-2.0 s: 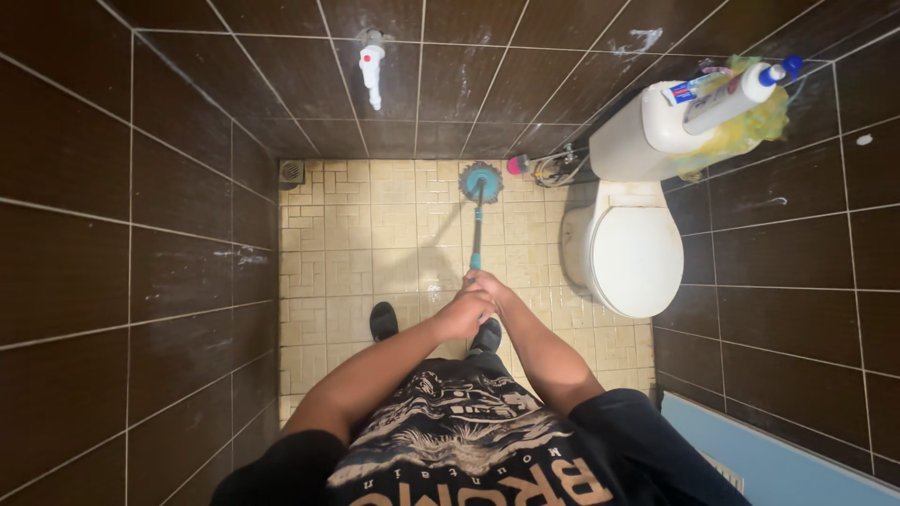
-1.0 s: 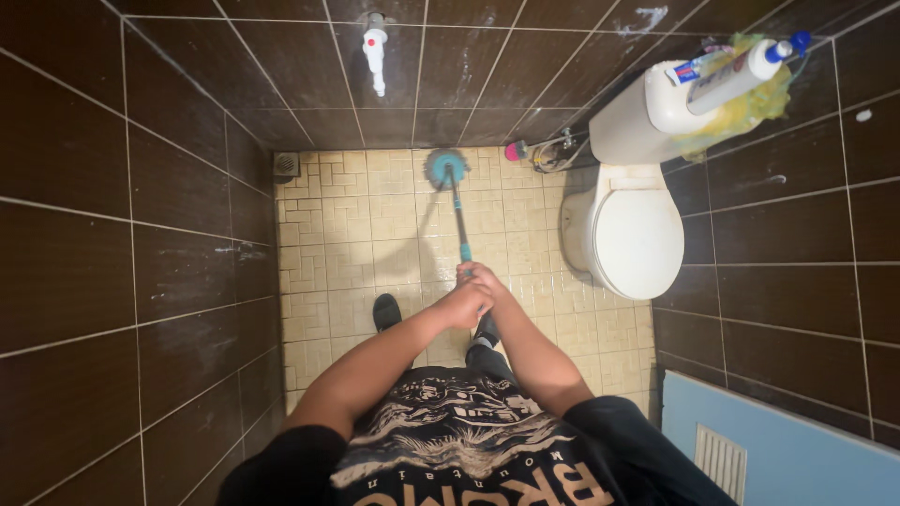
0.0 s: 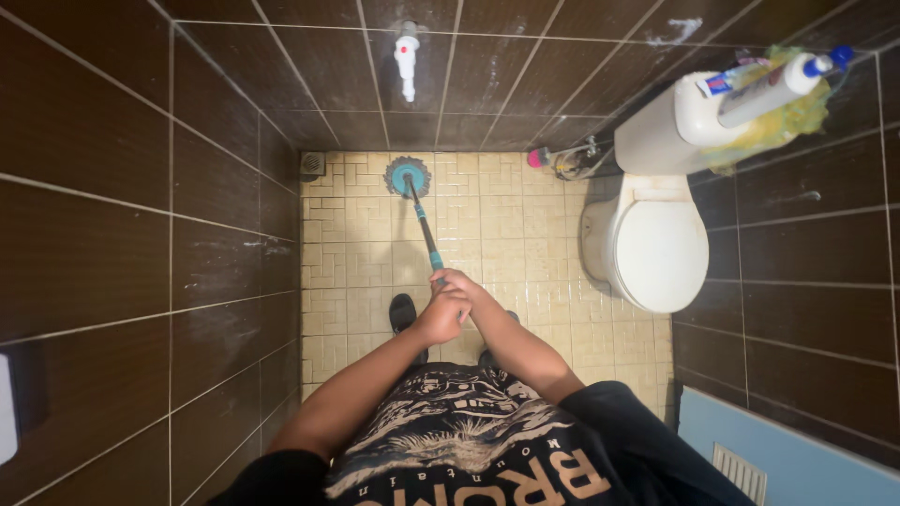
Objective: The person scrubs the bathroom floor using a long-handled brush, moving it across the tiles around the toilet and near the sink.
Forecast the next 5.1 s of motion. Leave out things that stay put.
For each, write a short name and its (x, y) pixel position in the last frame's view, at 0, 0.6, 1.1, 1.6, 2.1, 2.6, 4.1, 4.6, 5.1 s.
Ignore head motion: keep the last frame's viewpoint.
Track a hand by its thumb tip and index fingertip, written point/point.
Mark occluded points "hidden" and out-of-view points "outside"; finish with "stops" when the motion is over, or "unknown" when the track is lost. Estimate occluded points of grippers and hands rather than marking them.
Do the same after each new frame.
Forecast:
teal long-handled round brush mop: (420, 212) (574, 235) (584, 246) (576, 258) (632, 280) (627, 285) (626, 303) (522, 315) (559, 317)
left hand: (456, 319)/(457, 319) (563, 339)/(568, 338) (579, 351)/(581, 354) (603, 365)/(608, 366) (605, 390)/(631, 375) (618, 363)/(629, 359) (617, 380)/(625, 371) (562, 382)/(565, 371) (595, 392)/(596, 382)
right hand: (426, 279)/(425, 290) (544, 287)/(537, 296) (551, 304)/(543, 302) (558, 305)/(555, 311) (605, 335)/(596, 343) (608, 372)/(612, 373) (612, 402)/(613, 405) (572, 408)/(576, 408) (602, 421)/(603, 424)

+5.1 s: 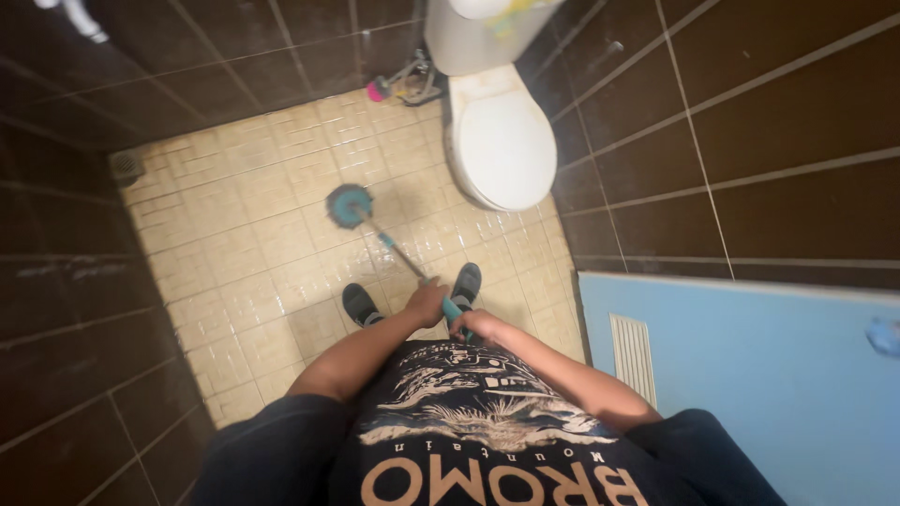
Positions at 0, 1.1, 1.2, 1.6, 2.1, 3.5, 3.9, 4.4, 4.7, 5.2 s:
teal long-handled round brush mop: (385, 240) (366, 291) (363, 300) (424, 280) (447, 275) (427, 290) (475, 294) (357, 364) (331, 380) (454, 321)
left hand: (445, 304)/(445, 293) (422, 340)/(425, 324) (421, 350)/(425, 335) (465, 355)/(468, 337) (458, 349)/(466, 343) (461, 366)/(463, 359) (483, 370)/(491, 364) (420, 394)/(421, 386) (404, 406)/(404, 395) (492, 383)/(494, 379)
right hand: (451, 328)/(454, 331) (428, 365)/(432, 366) (433, 372)/(438, 371) (473, 375)/(476, 375) (456, 374)/(462, 380) (455, 391)/(456, 394) (480, 393)/(483, 397) (433, 421)/(438, 420) (419, 423)/(425, 420) (494, 414)/(496, 414)

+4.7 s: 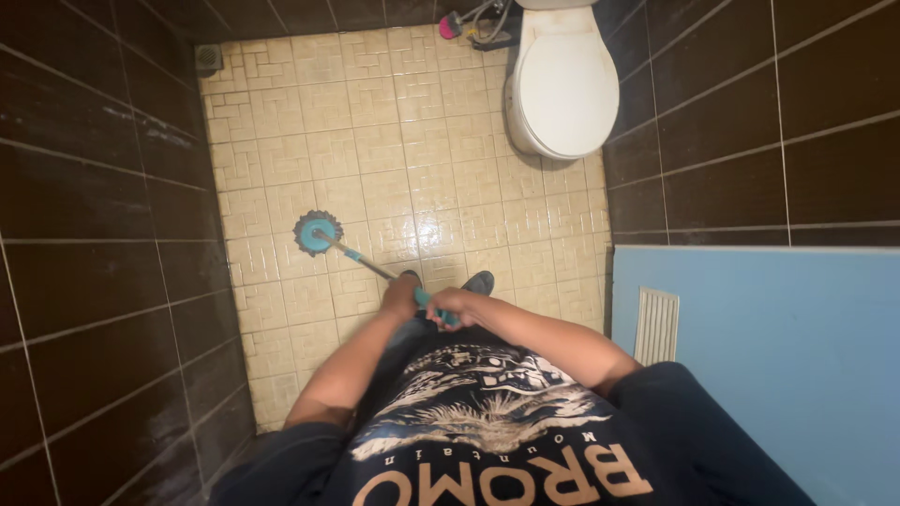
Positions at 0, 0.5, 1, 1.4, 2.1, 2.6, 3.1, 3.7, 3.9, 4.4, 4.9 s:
teal long-handled round brush mop: (352, 254) (481, 227) (594, 246) (518, 242) (420, 278) (564, 244) (626, 255) (632, 239) (625, 264) (665, 253) (682, 245)
left hand: (416, 300)/(418, 289) (506, 299)/(510, 294) (576, 315)/(585, 314) (529, 321)/(542, 309) (479, 326)/(484, 316) (552, 318)/(564, 314) (602, 356)/(630, 340) (625, 348)/(631, 345) (623, 379)/(628, 372) (678, 359)/(678, 356) (693, 354)/(702, 351)
right hand: (427, 315)/(433, 314) (503, 324)/(505, 325) (567, 336)/(571, 339) (527, 335)/(528, 340) (495, 346)/(498, 345) (549, 341)/(552, 343) (583, 313)/(572, 315) (587, 285)/(588, 292) (583, 316)/(583, 323) (640, 294)/(629, 295) (639, 302)/(632, 302)

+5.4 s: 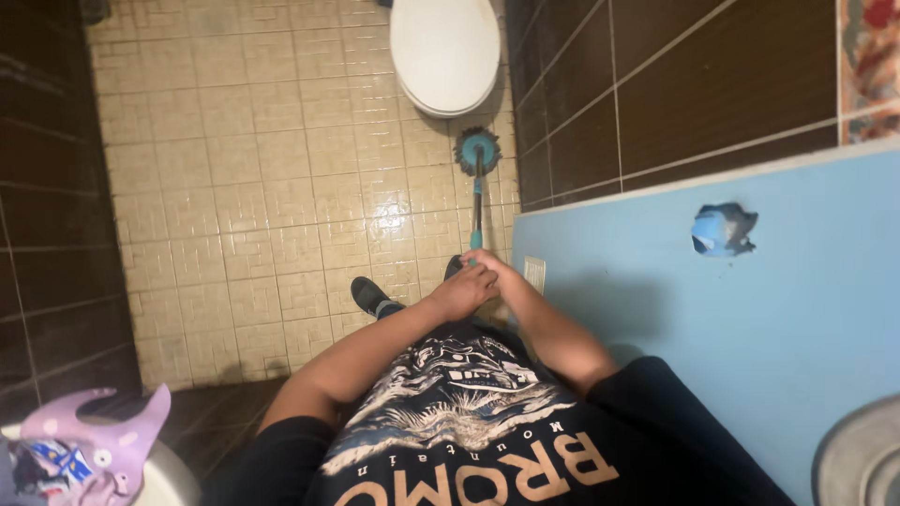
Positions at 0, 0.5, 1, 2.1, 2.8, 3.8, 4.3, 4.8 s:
teal long-handled round brush mop: (478, 186) (436, 212) (428, 190) (386, 233) (363, 228) (316, 208) (320, 220) (278, 215)
left hand: (484, 299)/(494, 295) (465, 322)/(469, 321) (460, 306)/(472, 297) (472, 318)/(482, 316) (456, 318)/(463, 299) (393, 248)/(393, 232) (417, 222)/(414, 207) (379, 222)/(367, 205)
right hand: (459, 252)/(457, 258) (440, 287)/(441, 293) (436, 269)/(439, 273) (428, 302)/(436, 306) (420, 284)/(426, 292) (411, 268)/(413, 268) (424, 224)/(423, 224) (384, 223)/(391, 221)

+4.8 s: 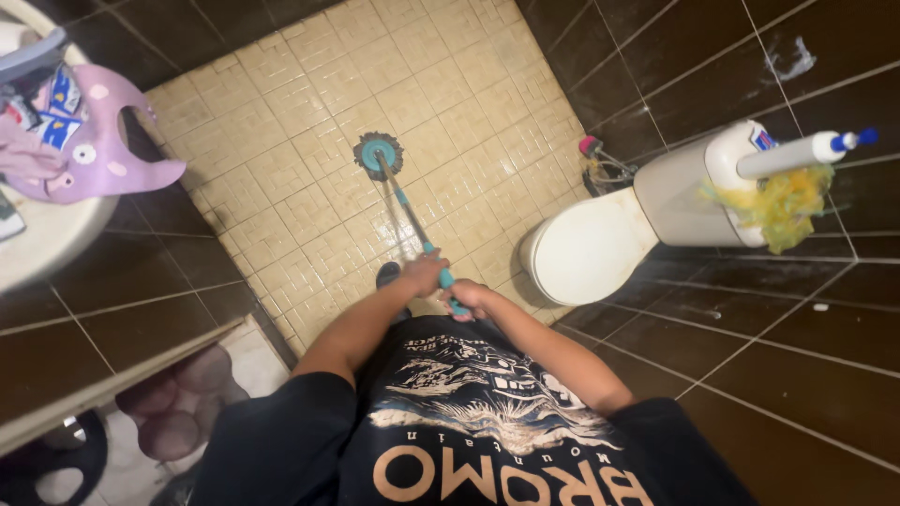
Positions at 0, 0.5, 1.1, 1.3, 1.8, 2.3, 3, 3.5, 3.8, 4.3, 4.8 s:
teal long-handled round brush mop: (401, 198) (454, 260) (400, 224) (420, 249) (419, 252) (375, 204) (421, 260) (375, 244) (412, 241) (384, 184) (369, 139)
left hand: (435, 285)/(443, 267) (517, 321)/(517, 306) (450, 291)/(451, 266) (474, 298)/(472, 277) (467, 302)/(467, 294) (430, 274)/(430, 263) (504, 309)/(500, 294) (438, 292)/(438, 279) (485, 301)/(488, 286) (432, 258)/(439, 241) (424, 208)/(424, 196)
right hand: (439, 295)/(444, 300) (528, 338)/(531, 340) (452, 299)/(458, 302) (477, 307)/(481, 311) (473, 323)/(476, 325) (434, 296)/(440, 300) (528, 327)/(530, 325) (463, 312)/(465, 314) (513, 317)/(514, 319) (451, 278)/(450, 286) (433, 228)/(436, 230)

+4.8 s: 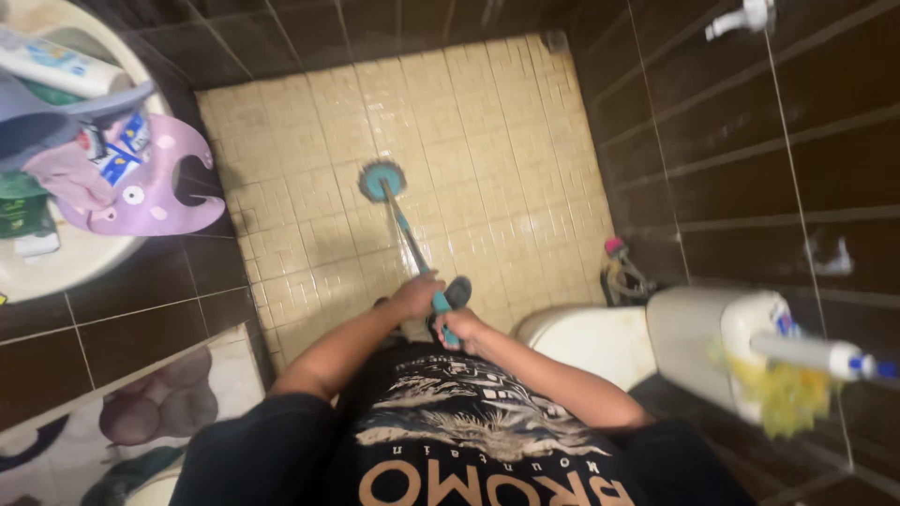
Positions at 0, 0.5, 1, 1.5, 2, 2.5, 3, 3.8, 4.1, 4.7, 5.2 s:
teal long-handled round brush mop: (402, 224) (399, 181) (362, 90) (371, 84) (435, 207) (455, 250) (422, 165) (410, 96) (445, 177) (481, 243) (456, 125)
left hand: (435, 301)/(438, 289) (427, 255)/(431, 248) (393, 165)/(396, 155) (394, 178)/(404, 161) (475, 289)/(479, 277) (488, 332)/(490, 320) (439, 242)/(444, 237) (421, 182)/(433, 173) (462, 266)/(469, 254) (493, 334)/(499, 321) (460, 204)/(468, 198)
right hand: (437, 325)/(439, 328) (421, 278)/(423, 282) (383, 182)/(384, 187) (398, 187)/(398, 192) (478, 310)/(481, 317) (496, 354)/(498, 355) (437, 270)/(440, 272) (425, 201)/(426, 203) (462, 289)/(463, 293) (493, 351)/(496, 351) (460, 220)/(462, 225)

